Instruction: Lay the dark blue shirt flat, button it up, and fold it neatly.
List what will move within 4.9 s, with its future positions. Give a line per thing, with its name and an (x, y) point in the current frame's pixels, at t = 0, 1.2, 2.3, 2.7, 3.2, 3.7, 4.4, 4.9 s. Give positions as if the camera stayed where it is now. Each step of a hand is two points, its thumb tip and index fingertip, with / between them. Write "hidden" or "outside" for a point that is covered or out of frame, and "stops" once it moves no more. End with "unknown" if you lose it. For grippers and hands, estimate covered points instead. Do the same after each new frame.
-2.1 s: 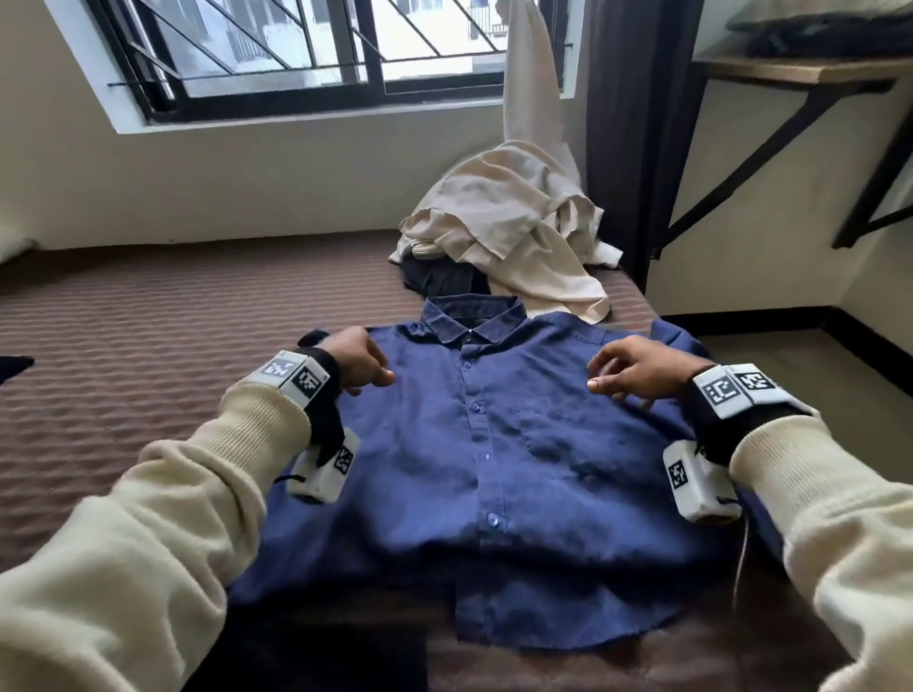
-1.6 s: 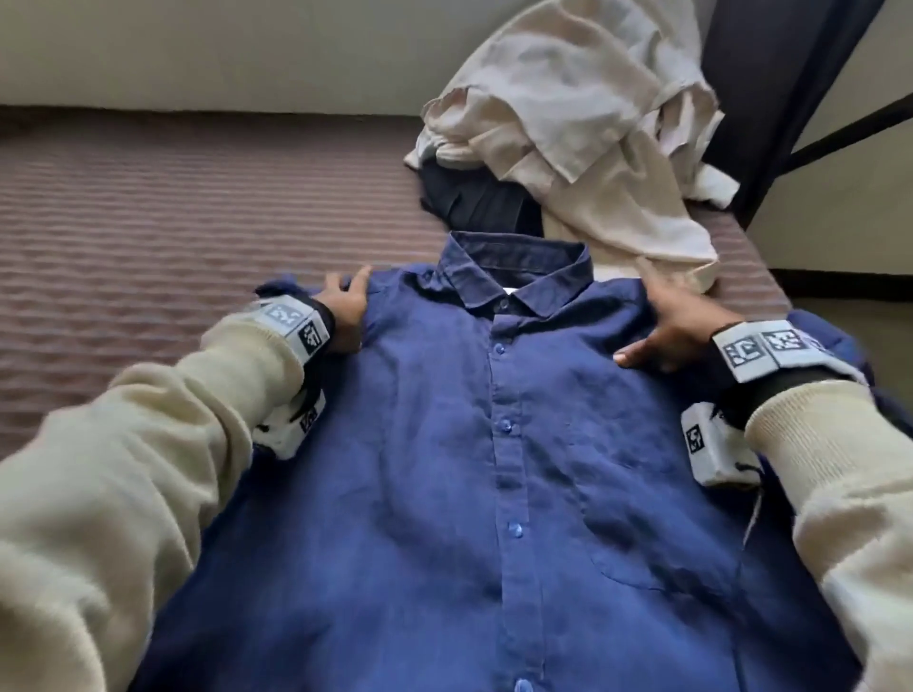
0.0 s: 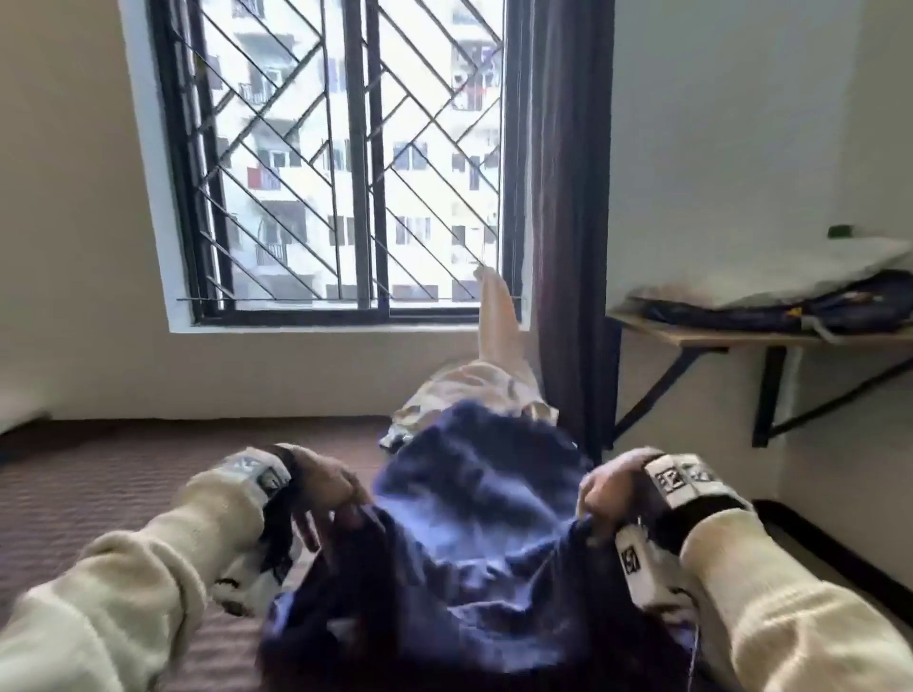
dark blue button-up shirt: (478, 549) (507, 485) (378, 555) (386, 575) (440, 623) (427, 611) (502, 636) (457, 631)
left hand: (344, 523)/(359, 535) (489, 424)/(461, 428) (343, 416)/(350, 408) (273, 389)/(272, 407) (452, 541)/(423, 506) (301, 479)/(314, 455) outside (357, 631)/(357, 635)
right hand: (592, 539)/(601, 541) (634, 427)/(624, 442) (455, 558)/(467, 499) (508, 511)/(494, 509) (458, 476)/(444, 479) (519, 513)/(507, 503) (714, 525)/(721, 526) (606, 611)/(613, 607)

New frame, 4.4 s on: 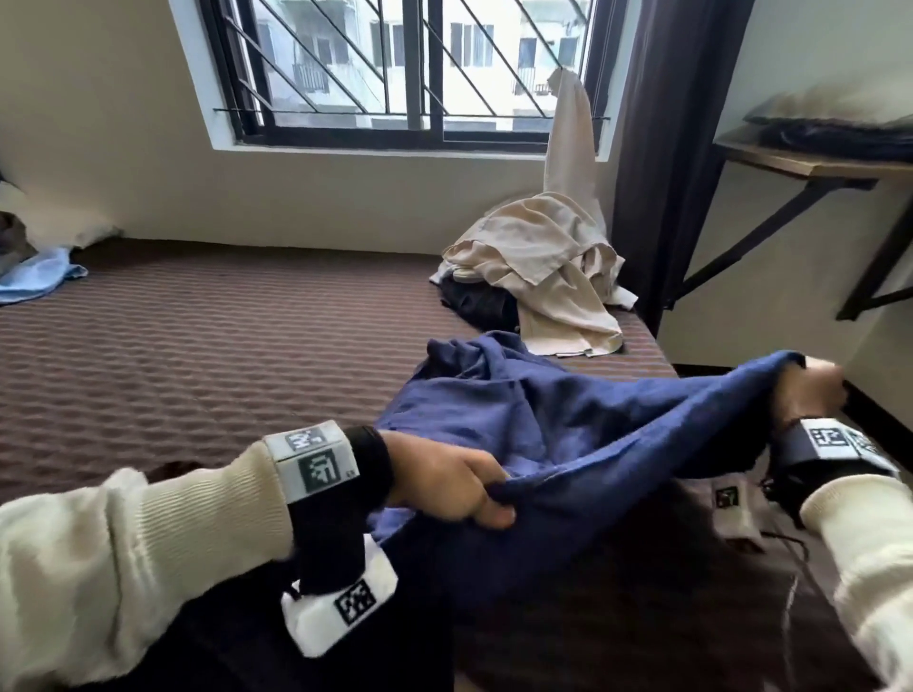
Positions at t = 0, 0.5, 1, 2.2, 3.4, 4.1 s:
dark blue button-up shirt: (542, 442) (495, 437) (490, 425) (518, 450) (514, 455) (464, 162)
left hand: (501, 521)/(504, 535) (407, 425)/(408, 427) (394, 359)/(410, 342) (362, 410)/(356, 407) (396, 417)/(398, 418) (344, 126)/(363, 114)
right hand: (794, 372)/(799, 375) (646, 438)/(652, 437) (676, 426)/(664, 407) (715, 457)/(683, 452) (684, 465)/(663, 463) (689, 191)/(669, 164)

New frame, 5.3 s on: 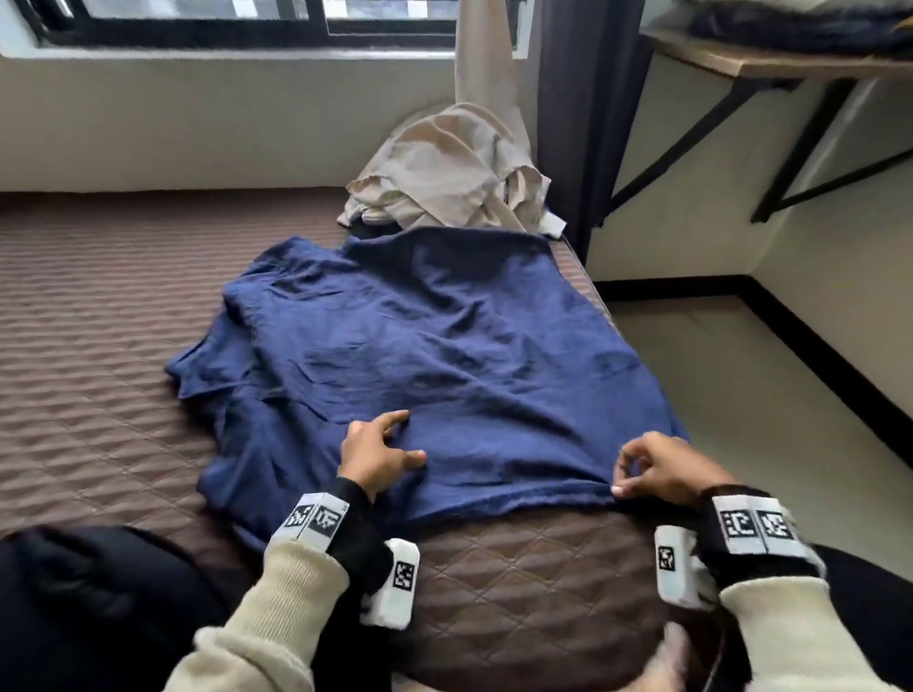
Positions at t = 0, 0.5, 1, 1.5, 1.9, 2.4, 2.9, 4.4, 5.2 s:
dark blue button-up shirt: (435, 371) (435, 371) (438, 380) (431, 379) (423, 381) (430, 377) (428, 374) (421, 347) (427, 342)
left hand: (430, 460)/(410, 422) (294, 393)/(296, 389) (195, 399)/(195, 407) (231, 394)/(221, 397) (193, 393)/(200, 398) (232, 381)/(220, 399) (186, 372)/(187, 389) (292, 250)/(275, 241) (304, 259)/(309, 248)
right hand: (607, 498)/(619, 488) (549, 468)/(560, 459) (306, 540)/(291, 509) (283, 518)/(269, 509) (329, 522)/(318, 524) (445, 435)/(444, 419) (443, 441)/(447, 423) (509, 249)/(522, 223) (534, 277)/(546, 259)

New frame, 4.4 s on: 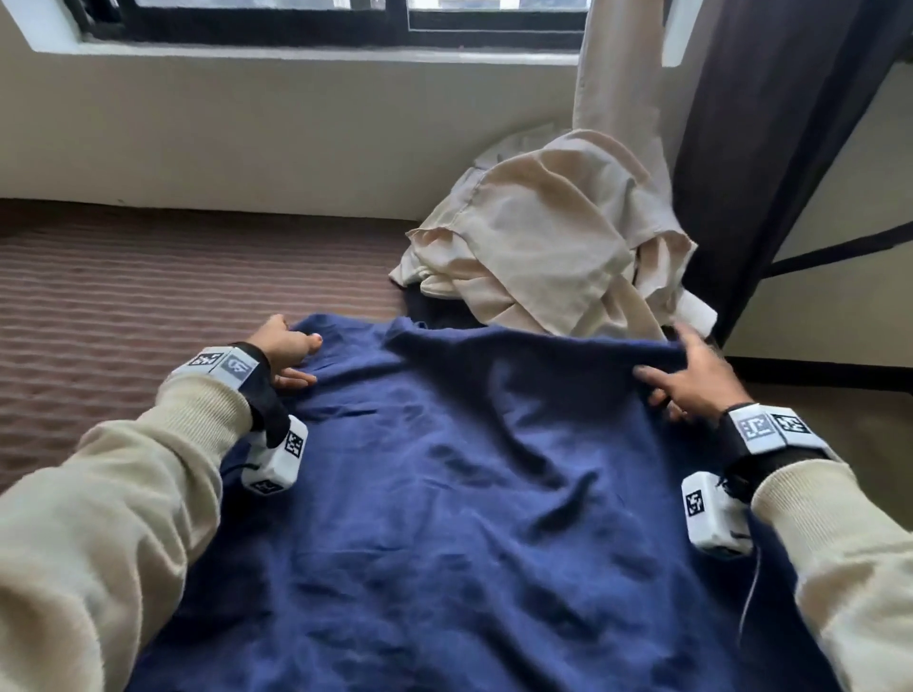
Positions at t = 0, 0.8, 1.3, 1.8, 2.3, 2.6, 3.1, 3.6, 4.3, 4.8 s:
dark blue button-up shirt: (485, 514) (497, 533) (497, 632) (501, 687) outside outside outside outside (560, 602) (538, 465)
left hand: (316, 338)/(297, 319) (326, 364)/(337, 347) (122, 579)/(113, 613) (86, 614)/(83, 613) (14, 673)/outside outside outside outside (403, 583)/(415, 564) (435, 444)/(434, 437)
right hand: (641, 372)/(663, 329) (689, 441)/(708, 404) outside outside outside outside outside outside outside (823, 509)/(824, 481)

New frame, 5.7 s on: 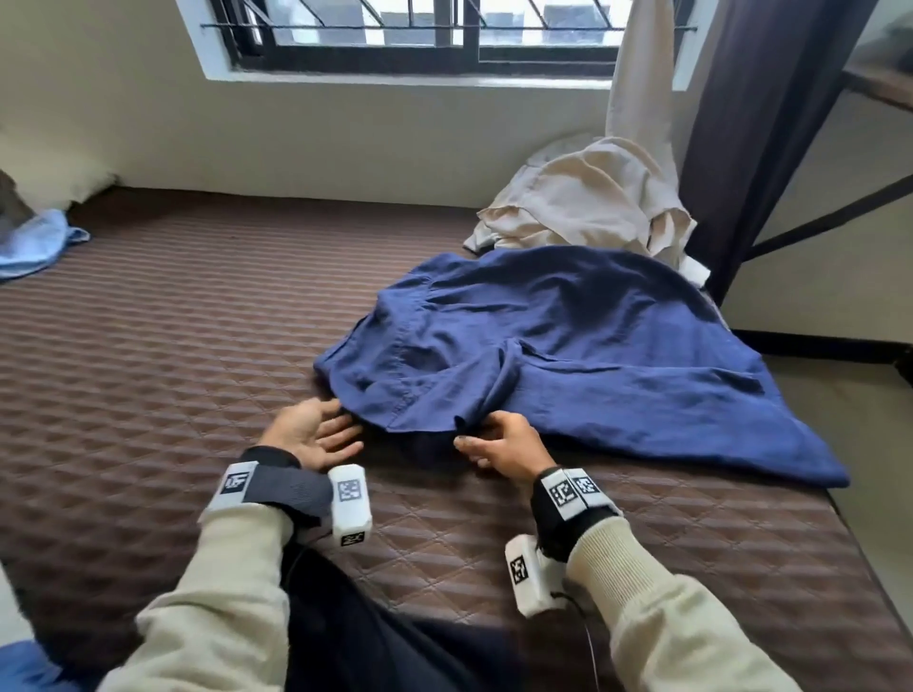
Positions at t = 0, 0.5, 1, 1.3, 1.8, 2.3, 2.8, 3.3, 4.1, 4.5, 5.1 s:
dark blue button-up shirt: (556, 357) (549, 354) (556, 345) (556, 361) (562, 361) (553, 347) (566, 348) (566, 349) (560, 346) (564, 349) (561, 336)
left hand: (344, 405)/(350, 405) (364, 385)/(367, 359) (375, 391)/(357, 347) (380, 399)/(367, 351) (374, 377)/(369, 391) (370, 361)/(354, 370) (387, 339)/(430, 362) (417, 352)/(424, 360) (400, 371)/(406, 360) (413, 390)/(418, 380) (404, 320)/(411, 313)
right hand: (447, 447)/(466, 435) (432, 377)/(441, 379) (491, 274)/(459, 300) (607, 310)/(620, 295) (555, 437)/(575, 444) (662, 299)/(661, 286) (763, 434)/(744, 421) (733, 398)/(706, 437) (740, 343)/(711, 351) (764, 404)/(752, 400) (771, 278)/(740, 262)

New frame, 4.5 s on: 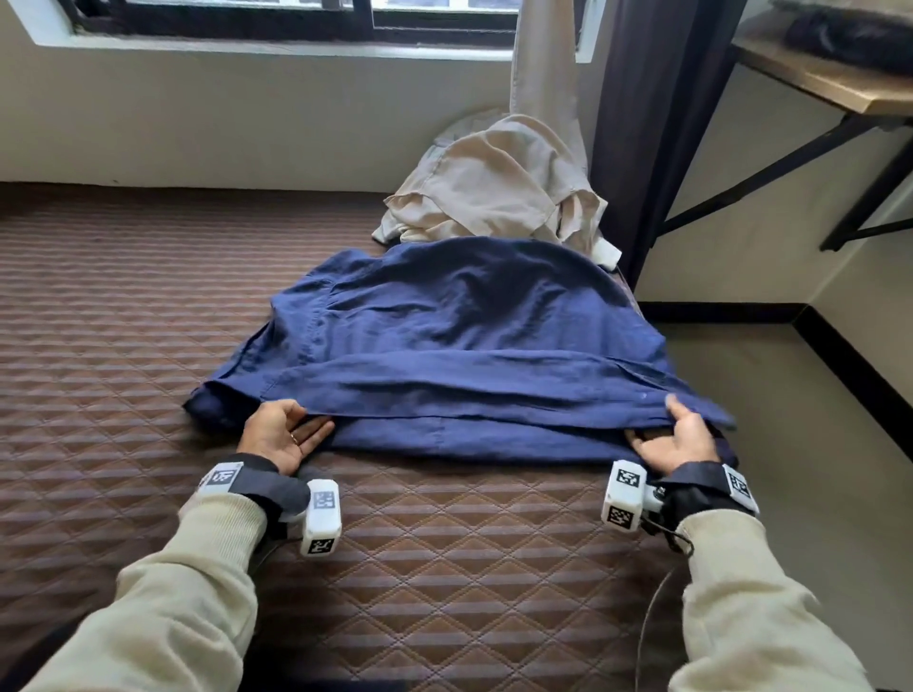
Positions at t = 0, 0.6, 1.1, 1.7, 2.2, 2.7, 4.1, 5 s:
dark blue button-up shirt: (464, 354) (456, 342) (468, 357) (461, 359) (424, 352) (421, 348) (460, 350) (463, 349)
left hand: (302, 413)/(305, 403) (281, 336)/(287, 329) (289, 417)/(289, 418) (263, 415)/(251, 414) (263, 405)/(257, 394) (262, 403)/(256, 383) (278, 409)/(254, 423) (272, 381)/(273, 392)
right hand: (663, 392)/(651, 389) (659, 269)/(628, 254) (680, 415)/(650, 400) (573, 371)/(570, 364) (423, 345)/(440, 349) (430, 320)/(427, 305) (634, 477)/(638, 488) (632, 414)/(648, 418)

